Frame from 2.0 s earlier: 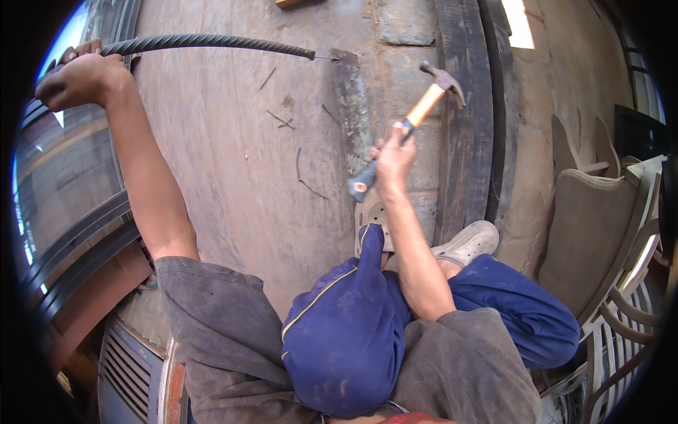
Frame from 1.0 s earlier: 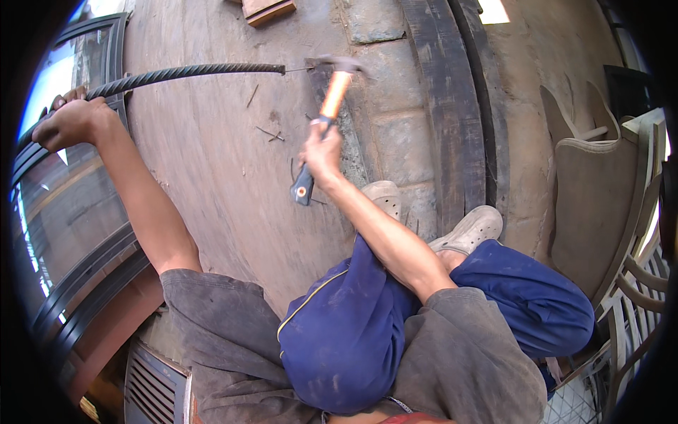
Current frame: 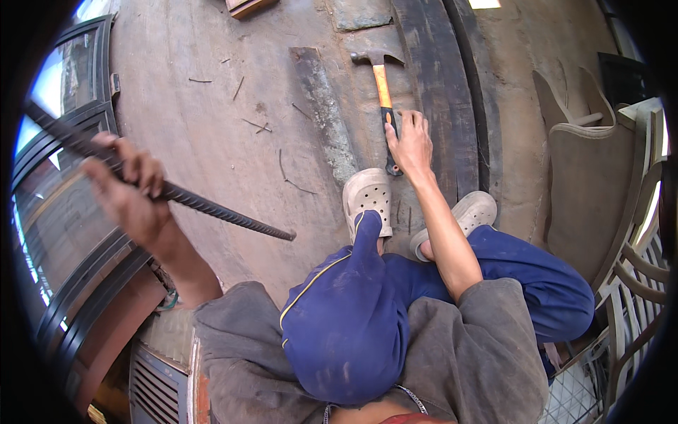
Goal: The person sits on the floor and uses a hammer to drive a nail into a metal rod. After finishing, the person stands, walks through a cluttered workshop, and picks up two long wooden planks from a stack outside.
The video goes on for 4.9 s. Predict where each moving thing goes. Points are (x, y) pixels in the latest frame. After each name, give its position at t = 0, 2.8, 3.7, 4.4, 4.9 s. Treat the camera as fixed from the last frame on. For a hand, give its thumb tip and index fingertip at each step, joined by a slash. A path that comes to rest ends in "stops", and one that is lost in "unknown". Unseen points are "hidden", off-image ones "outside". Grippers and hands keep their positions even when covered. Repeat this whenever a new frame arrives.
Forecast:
ribbed steel rebar rod: (159, 188) (283, 116) stops
long wooden plank with white-painted end: (328, 127) (328, 127) (332, 152) (374, 171) (411, 137)

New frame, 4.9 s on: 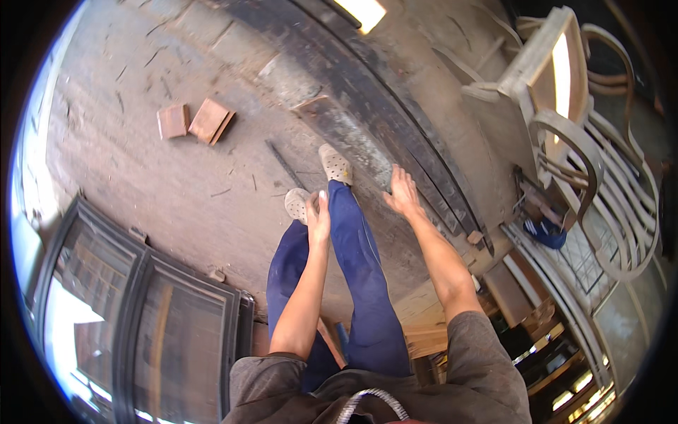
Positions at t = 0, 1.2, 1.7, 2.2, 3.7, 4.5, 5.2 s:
long wooden plank with white-painted end: (379, 167) (336, 136) (329, 156) (343, 159) (444, 255) stops
left hand: (320, 196)/(315, 196) (211, 99)/(207, 109) (307, 114)/(275, 131) (332, 99)/(297, 110) (325, 176)/(310, 163) (355, 355)/(345, 337) (418, 354)/(409, 348)
right hand: (387, 194)/(398, 164) (286, 138)/(299, 134) (387, 187)/(372, 198) (398, 186)/(385, 191) (402, 237)/(399, 236) (366, 365)/(363, 363) (405, 370)/(398, 367)

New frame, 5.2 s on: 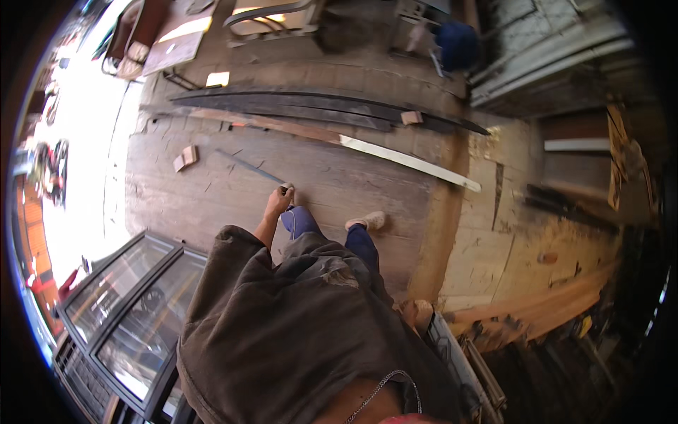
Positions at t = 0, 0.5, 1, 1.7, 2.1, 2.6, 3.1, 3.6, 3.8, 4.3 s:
left hand: (295, 185)/(290, 188) (429, 204)/(421, 196) (498, 207)/(491, 202) (410, 253)/(409, 258) (457, 189)/(450, 186) (418, 235)/(415, 239) (446, 174)/(438, 177) (459, 172)/(449, 176) (468, 171)/(458, 175) (445, 174)/(441, 180)
right hand: (413, 296)/(407, 298) (453, 267)/(447, 266) (494, 308)/(488, 308) (530, 222)/(527, 223) (517, 214)/(515, 215) (526, 199)/(523, 199) (521, 211)/(518, 215) (521, 153)/(518, 156) (520, 153)/(518, 158) (503, 141)/(504, 137)

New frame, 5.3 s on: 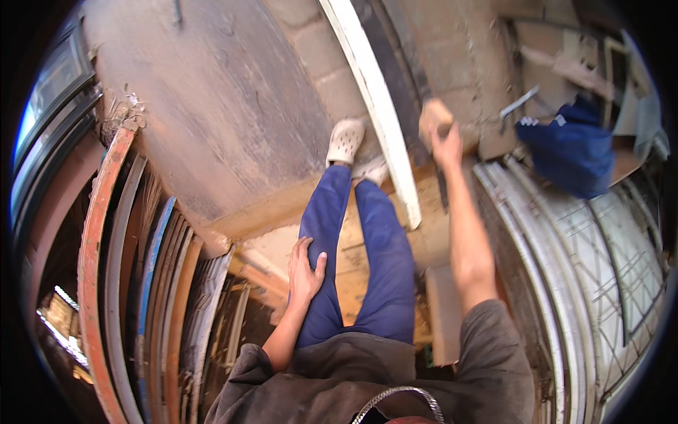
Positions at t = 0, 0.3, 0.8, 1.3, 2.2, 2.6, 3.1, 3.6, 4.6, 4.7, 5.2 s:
small wooden block: (434, 119) (458, 207) (451, 263) (473, 253) (491, 268) (491, 248) (496, 247) (490, 177) outside outside hidden
left hand: (321, 256)/(308, 241) (301, 252)/(289, 238) (274, 269)/(268, 256) (289, 296)/(280, 274) (258, 271)/(260, 258) (226, 280)/(236, 272) (192, 275)/(197, 255) (218, 270)/(229, 263) (89, 213)/(107, 208) (78, 206)/(99, 203) unknown
right hand: (429, 126)/(454, 123) (453, 221)/(477, 213) (448, 276)/(462, 268) (470, 271)/(482, 261) (482, 288)/(506, 271) (480, 285)/(514, 261) (482, 277)/(513, 257) (481, 213)/(514, 192) outside outside unknown

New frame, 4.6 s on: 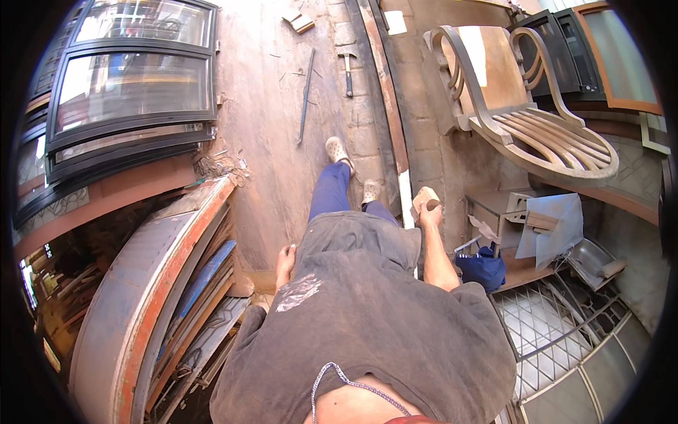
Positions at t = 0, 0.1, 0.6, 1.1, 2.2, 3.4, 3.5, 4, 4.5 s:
small wooden block: (425, 199) (422, 194) (407, 134) (396, 107) (339, 51) (339, 51) (339, 51) (339, 51) hidden
left hand: (294, 245)/(292, 245) (290, 240)/(289, 242) (257, 136)/(260, 138) (277, 149)/(276, 154) (232, 69)/(234, 72) (295, 87)/(294, 91) (290, 94)/(289, 98) (274, 114)/(275, 121) (222, 58)/(227, 65)
right hand: (421, 202)/(435, 206) (417, 196)/(433, 200) (401, 130)/(421, 131) (393, 97)/(408, 101) (376, 15)/(380, 20) outside outside outside outside

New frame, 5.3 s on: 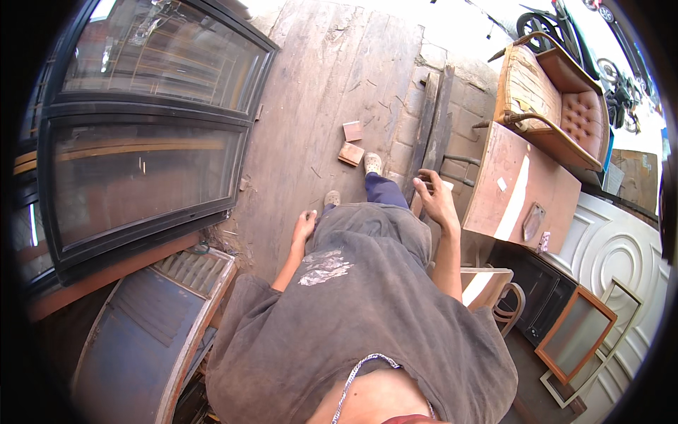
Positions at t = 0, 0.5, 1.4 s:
left hand: (315, 210)/(312, 212) (328, 169)/(325, 170) (313, 117)/(311, 122)
right hand: (419, 182)/(424, 174) (467, 144)/(469, 141) (433, 93)/(439, 96)

